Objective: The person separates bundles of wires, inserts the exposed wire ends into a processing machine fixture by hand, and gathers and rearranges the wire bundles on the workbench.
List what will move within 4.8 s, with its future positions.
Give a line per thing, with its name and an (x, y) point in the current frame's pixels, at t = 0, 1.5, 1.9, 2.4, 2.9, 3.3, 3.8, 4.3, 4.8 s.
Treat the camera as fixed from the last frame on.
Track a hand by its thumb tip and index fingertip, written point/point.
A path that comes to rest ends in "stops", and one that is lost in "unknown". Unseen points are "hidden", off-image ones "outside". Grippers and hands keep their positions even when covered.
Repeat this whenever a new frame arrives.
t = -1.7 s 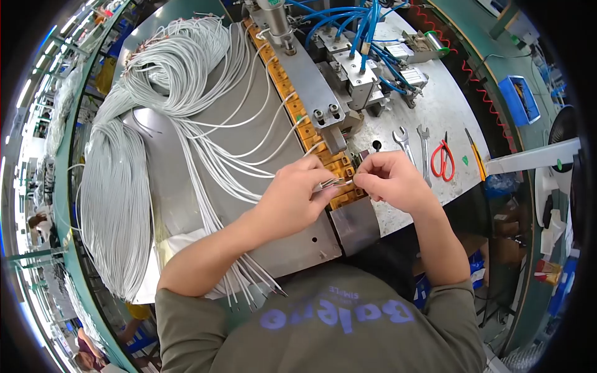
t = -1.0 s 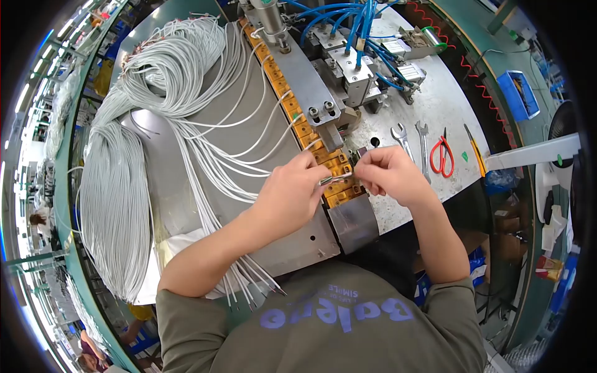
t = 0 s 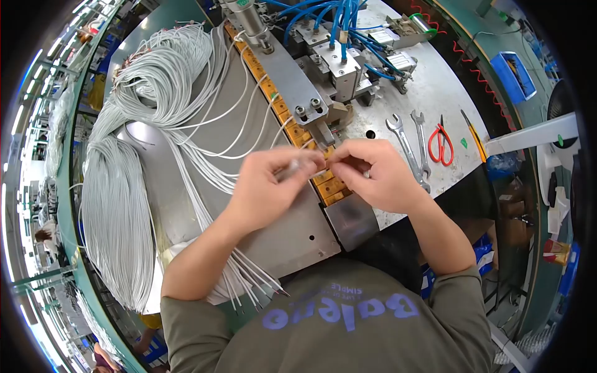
left hand: (312, 171)/(317, 156) (322, 183)/(328, 183) (323, 185)/(328, 189) (318, 188)/(327, 188) (314, 190)/(325, 179) (305, 176)/(313, 166) (314, 179)/(323, 172) (311, 169)/(321, 167) (327, 186)/(326, 191)
right hand: (338, 168)/(338, 164) (340, 180)/(337, 181) (339, 182)/(336, 181) (336, 183)/(338, 181) (344, 174)/(349, 179) (350, 153)/(356, 159) (357, 146)/(356, 152) (344, 168)/(341, 166) (348, 182)/(344, 179)

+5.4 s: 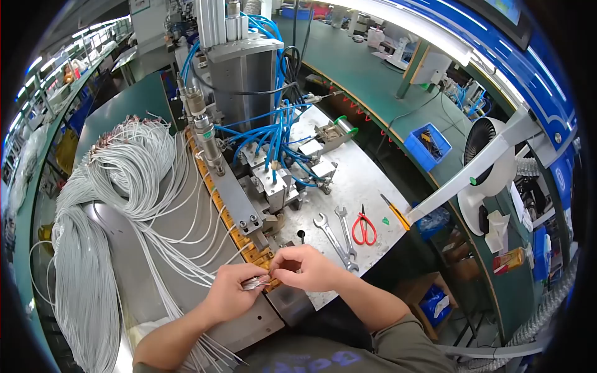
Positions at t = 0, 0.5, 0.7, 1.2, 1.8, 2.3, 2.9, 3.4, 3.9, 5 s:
left hand: (265, 282)/(267, 277) (262, 280)/(259, 275) (259, 270)/(257, 265) (254, 276)/(259, 267) (252, 262)/(256, 258) (265, 270)/(265, 264) (264, 275)/(267, 271) (264, 279)/(269, 274) (256, 268)/(253, 263) (263, 273)/(263, 266)
right hand: (275, 275)/(274, 273) (282, 268)/(284, 270) (284, 254)/(285, 261) (280, 250)/(282, 258) (278, 262)/(276, 261) (274, 268)/(273, 267) (276, 269)/(275, 269) (270, 271)/(274, 273) (283, 253)/(286, 258) (276, 265)/(274, 263)

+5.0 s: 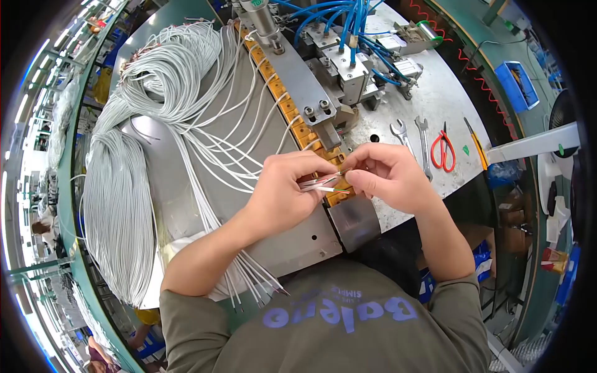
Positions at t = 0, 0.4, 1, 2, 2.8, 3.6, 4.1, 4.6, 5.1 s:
left hand: (329, 182)/(331, 173) (330, 187)/(333, 180) (328, 189)/(333, 183) (322, 180)/(329, 168) (335, 187)/(336, 184) (332, 190)/(338, 183) (327, 192)/(329, 187) (315, 181)/(315, 176) (326, 174)/(333, 168)
right hand: (350, 173)/(347, 170) (351, 179)/(351, 179) (341, 182)/(347, 182) (361, 151)/(361, 156) (356, 181)/(352, 179) (351, 181)/(351, 182) (353, 178)/(357, 184) (353, 155)/(356, 166) (344, 171)/(344, 169)

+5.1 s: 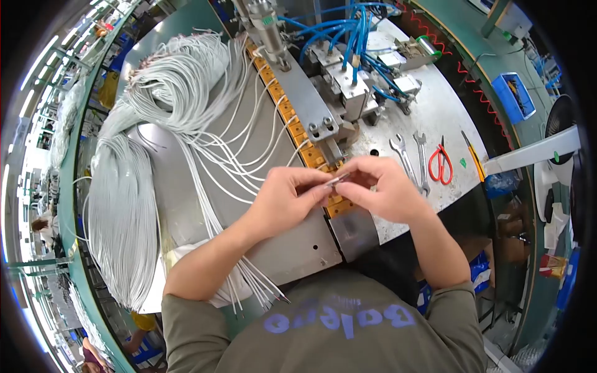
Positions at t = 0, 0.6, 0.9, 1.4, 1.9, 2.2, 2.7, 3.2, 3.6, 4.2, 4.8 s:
bunch of white wires: (235, 170) (238, 171) (240, 178) (231, 169) (240, 178) (239, 178) (233, 174) (235, 185) (235, 174) (242, 179) (240, 180)
left hand: (328, 187)/(334, 181) (333, 195)/(336, 196) (333, 199)/(335, 199) (332, 205)/(337, 199) (334, 200)/(337, 192) (333, 201)/(335, 196) (318, 186)/(319, 179) (322, 192)/(321, 186) (329, 194)/(335, 180) (334, 199)/(336, 195) (331, 201)/(339, 195)
right hand: (344, 183)/(345, 182) (352, 198)/(347, 191) (351, 193)/(349, 193) (344, 194)/(348, 194) (352, 188)/(354, 192) (349, 192)/(351, 195) (356, 169)/(359, 176) (363, 166)/(363, 170) (351, 187)/(352, 186) (351, 196)/(350, 194) (345, 193)/(349, 194)

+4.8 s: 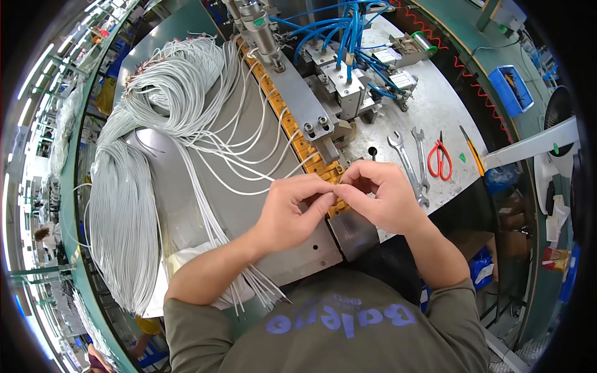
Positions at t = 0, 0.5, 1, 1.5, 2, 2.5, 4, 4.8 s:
bunch of white wires: (238, 183) (231, 185) (238, 185) (250, 175) (250, 175) (250, 175) hidden hidden
bunch of white wires: (210, 219) (210, 219) (210, 219) (212, 217) (205, 215) (237, 198) (230, 190) (234, 191)
left hand: (329, 201)/(337, 195) (314, 187)/(315, 181) (314, 198)/(323, 185) (193, 171)/(175, 153) (185, 183)/(192, 180) (321, 302)/(338, 310) (327, 193)/(329, 193) (329, 200)/(333, 197)
right hand: (342, 192)/(346, 193) (354, 170)/(357, 176) (364, 151)/(365, 159) (330, 246)/(333, 244) (319, 250)/(323, 249) (272, 226)/(265, 239) (345, 189)/(343, 189) (342, 194)/(345, 193)

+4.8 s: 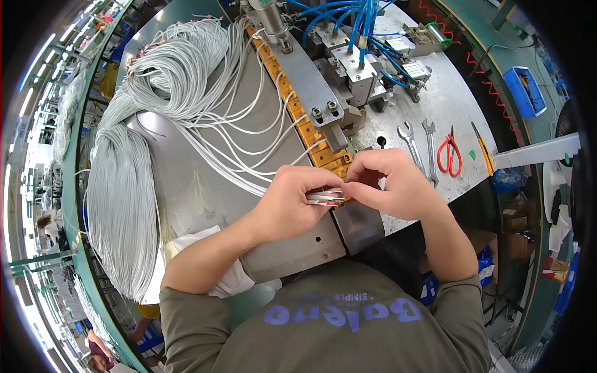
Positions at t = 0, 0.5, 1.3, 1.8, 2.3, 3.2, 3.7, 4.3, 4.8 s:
bunch of white wires: (235, 177) (225, 184) (224, 173) (230, 172) (234, 173) (232, 179) (223, 179) (229, 177) (224, 174)
left hand: (336, 191)/(341, 188) (326, 182)/(326, 175) (326, 177)/(333, 169) (335, 187)/(341, 179) (334, 196)/(342, 187) (335, 195)/(339, 189) (320, 177)/(323, 170) (318, 189)/(323, 181) (325, 180)/(332, 169)
right hand: (350, 186)/(353, 185) (363, 167)/(365, 177) (362, 164)/(361, 167) (355, 179)/(352, 176) (359, 187)/(358, 184) (354, 187)/(357, 188) (362, 159)/(364, 163) (358, 159)/(364, 169) (373, 140)/(374, 148)

